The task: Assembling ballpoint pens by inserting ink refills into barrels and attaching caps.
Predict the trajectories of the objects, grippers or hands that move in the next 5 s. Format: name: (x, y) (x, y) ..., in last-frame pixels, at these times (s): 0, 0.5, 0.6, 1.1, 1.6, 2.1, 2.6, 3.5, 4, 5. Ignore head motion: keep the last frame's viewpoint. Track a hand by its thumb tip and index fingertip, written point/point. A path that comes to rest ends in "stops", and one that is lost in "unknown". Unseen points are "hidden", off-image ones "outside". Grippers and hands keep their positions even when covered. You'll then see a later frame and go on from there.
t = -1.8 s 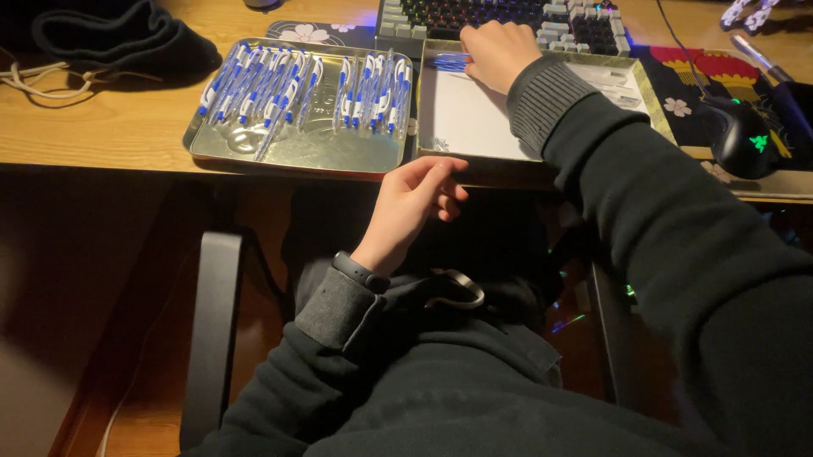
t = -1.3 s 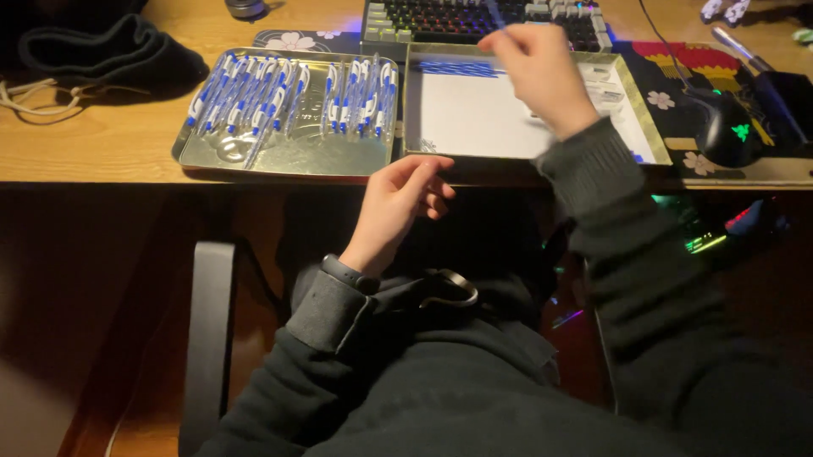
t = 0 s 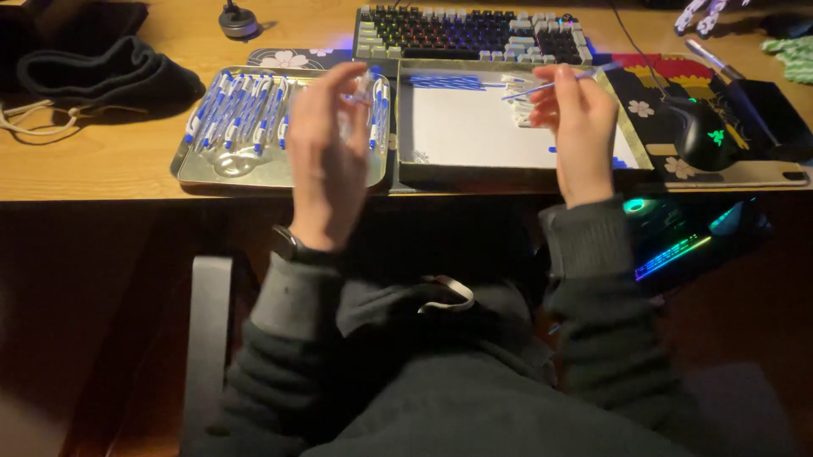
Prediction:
thin blue ink refill: (561, 81) (484, 142) (484, 141) (457, 153) (428, 165) (485, 141) (510, 142) (630, 125) (633, 146) (513, 188)
clear pen barrel with white clip: (361, 91) (449, 162) (438, 159) (404, 177) (394, 160) (426, 174) (449, 182) (467, 192) (462, 192) (463, 200)
blue pen plunger: hidden (462, 149) (448, 143) (435, 138) (421, 133) (409, 128) (461, 157) (594, 126) (599, 153) hidden
left hand: (363, 100)/(361, 75) (454, 172)/(462, 148) (431, 157)/(448, 144) (389, 138)/(395, 130) (373, 138)/(370, 132) (427, 158)/(421, 141) (460, 188)/(456, 172) (465, 206)/(469, 200) (461, 206)/(465, 199) (448, 186)/(454, 166)
right hand: (560, 75)/(533, 81) (476, 135)/(452, 134) (472, 136)/(449, 134) (446, 147)/(422, 142) (426, 163)/(408, 156) (481, 129)/(451, 135) (466, 145)/(462, 138) (603, 125)/(592, 130) (606, 153)/(600, 148) (484, 201)/(473, 191)

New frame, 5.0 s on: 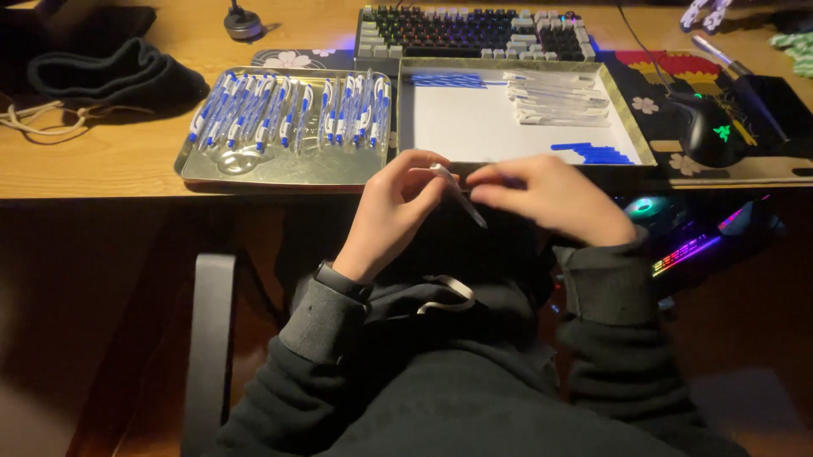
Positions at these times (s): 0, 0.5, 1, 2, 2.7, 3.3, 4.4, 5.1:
thin blue ink refill: (511, 185) (587, 129) (519, 138) hidden hidden hidden (483, 71) (532, 94)
clear pen barrel with white clip: (460, 196) (496, 149) (475, 121) (493, 66) (464, 44) (412, 108) (467, 44) (520, 83)
thin blue ink refill: hidden (490, 152) (475, 127) (431, 123) (405, 125) (394, 110) (475, 105) (517, 107)
left hand: (446, 183)/(451, 163) (444, 178)/(447, 167) (469, 202)/(476, 199) (444, 180)/(452, 182) (425, 167)/(435, 171) (417, 163)/(432, 165) (420, 166)/(431, 150) (420, 167)/(434, 156)
right hand: (482, 198)/(471, 189) (523, 146)/(525, 125) (459, 147)/(460, 137) (454, 70)/(444, 63) (433, 85)/(439, 91) (416, 141)/(419, 148) (454, 93)/(458, 94) (525, 116)/(536, 121)

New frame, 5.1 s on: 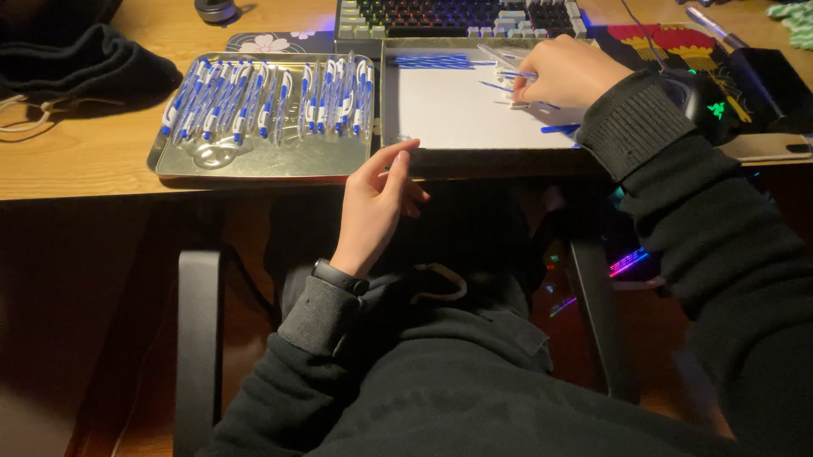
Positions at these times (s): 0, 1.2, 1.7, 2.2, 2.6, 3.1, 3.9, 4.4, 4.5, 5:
thin blue ink refill: (523, 75) (530, 103) (423, 66) hidden hidden hidden hidden (562, 57) (561, 67) (571, 76)
clear pen barrel with white clip: (511, 63) (513, 91) (407, 58) (414, 51) (413, 49) (423, 38) (602, 33) (553, 105) stops
thin blue ink refill: (508, 89) (513, 129) (421, 84) (417, 69) (418, 68) (434, 74) stops
right hand: (516, 98)/(528, 103) (517, 137)/(524, 137) (420, 84)/(430, 86) (431, 66)/(453, 67) (431, 60)/(449, 65) (440, 59)/(446, 62) outside/(571, 2) (534, 78)/(534, 79) (536, 93)/(538, 94) (553, 97)/(554, 97)

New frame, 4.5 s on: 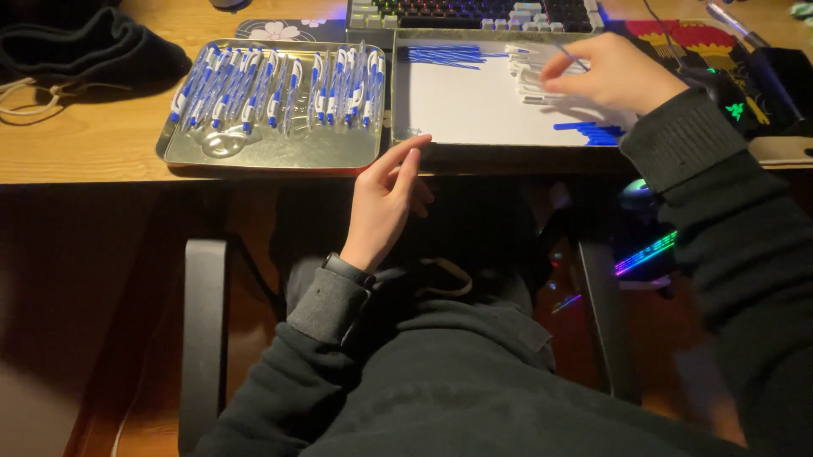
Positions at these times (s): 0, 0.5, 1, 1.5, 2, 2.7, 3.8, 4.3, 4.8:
thin blue ink refill: (575, 58) (585, 68) (586, 76) (576, 97) (592, 95) (598, 90) (607, 66) (555, 114) (551, 115)
left hand: (417, 155)/(432, 139) (418, 154)/(431, 139) (419, 155)/(431, 138) (419, 156)/(431, 137) (419, 155)/(431, 137) (418, 155)/(430, 136) (402, 140)/(413, 115) (306, 112)/(300, 90) (290, 110)/(296, 120)
right hand: (548, 84)/(551, 86) (565, 90)/(566, 89) (568, 105)/(576, 104) (549, 125)/(558, 127) (569, 117)/(577, 121) (585, 112)/(599, 113) (596, 55)/(575, 88) (561, 68)/(523, 103) (551, 73)/(518, 107)

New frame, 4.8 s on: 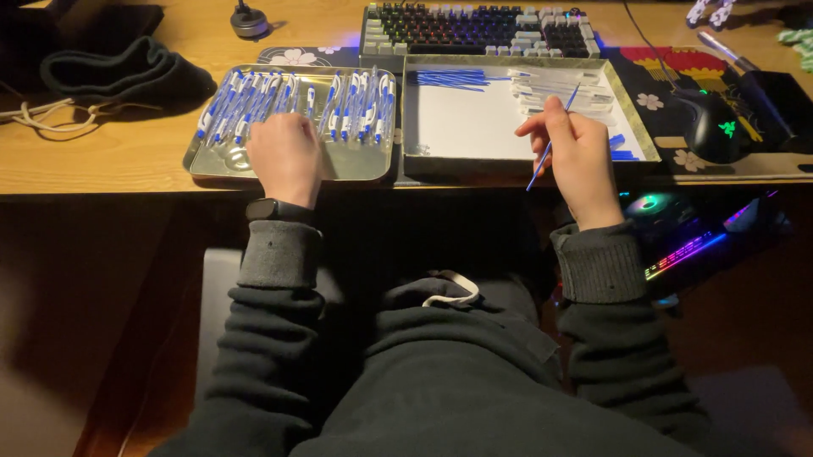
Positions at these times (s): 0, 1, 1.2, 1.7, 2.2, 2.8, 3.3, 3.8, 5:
thin blue ink refill: (553, 137) (547, 138) (535, 147) (476, 162) (442, 198) (465, 155) (467, 152) (479, 162) (475, 164)
clear pen barrel with white clip: (287, 104) (288, 61) (320, 87) (383, 185) (387, 161) (402, 167) (406, 165) (423, 178) (422, 182)
left hand: (306, 132)/(310, 142) (278, 104)/(256, 69) (290, 107)/(259, 67) (398, 139)/(385, 102) (395, 132)/(397, 128) (407, 142)/(395, 110) (395, 131)/(386, 105) (412, 138)/(411, 119) (422, 145)/(411, 126)
right hand: (552, 98)/(521, 130) (543, 100)/(511, 138) (530, 106)/(500, 146) (466, 137)/(455, 177) (430, 193)/(422, 213) (453, 150)/(429, 150) (480, 132)/(435, 141) (444, 153)/(429, 146) (438, 154)/(427, 147)

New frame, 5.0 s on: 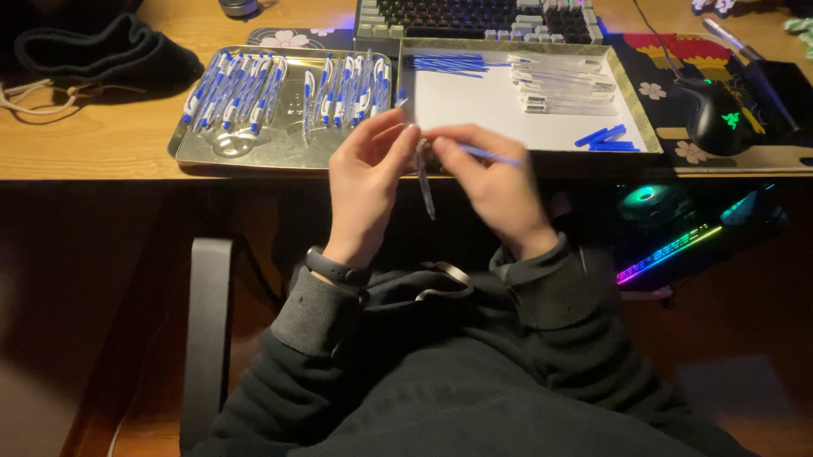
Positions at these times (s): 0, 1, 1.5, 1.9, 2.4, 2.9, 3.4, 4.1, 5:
thin blue ink refill: (475, 151) (496, 114) (526, 105) (509, 109) (508, 95) (453, 35) (517, 69) (610, 119) (509, 199)
clear pen barrel with white clip: (420, 168) (445, 151) (455, 179) (468, 194) (461, 189) (458, 190) (456, 190) (462, 195) (448, 164)
blue pen plunger: (401, 103) (456, 121) (472, 126) (494, 116) (488, 103) (466, 47) (450, 65) (595, 135) hidden
left hand: (420, 130)/(409, 109) (453, 162)/(445, 142) (460, 178)/(467, 165) (458, 203)/(468, 195) (453, 203)/(457, 200) (450, 199)/(450, 203) (450, 201)/(448, 205) (457, 203)/(457, 210) (443, 153)/(439, 128)
right hand: (437, 140)/(426, 132) (452, 130)/(449, 121) (479, 113)/(469, 115) (497, 120)/(496, 121) (485, 103)/(480, 109) (453, 58)/(457, 65) (448, 73)/(451, 75) (600, 141)/(604, 146) (477, 213)/(464, 209)

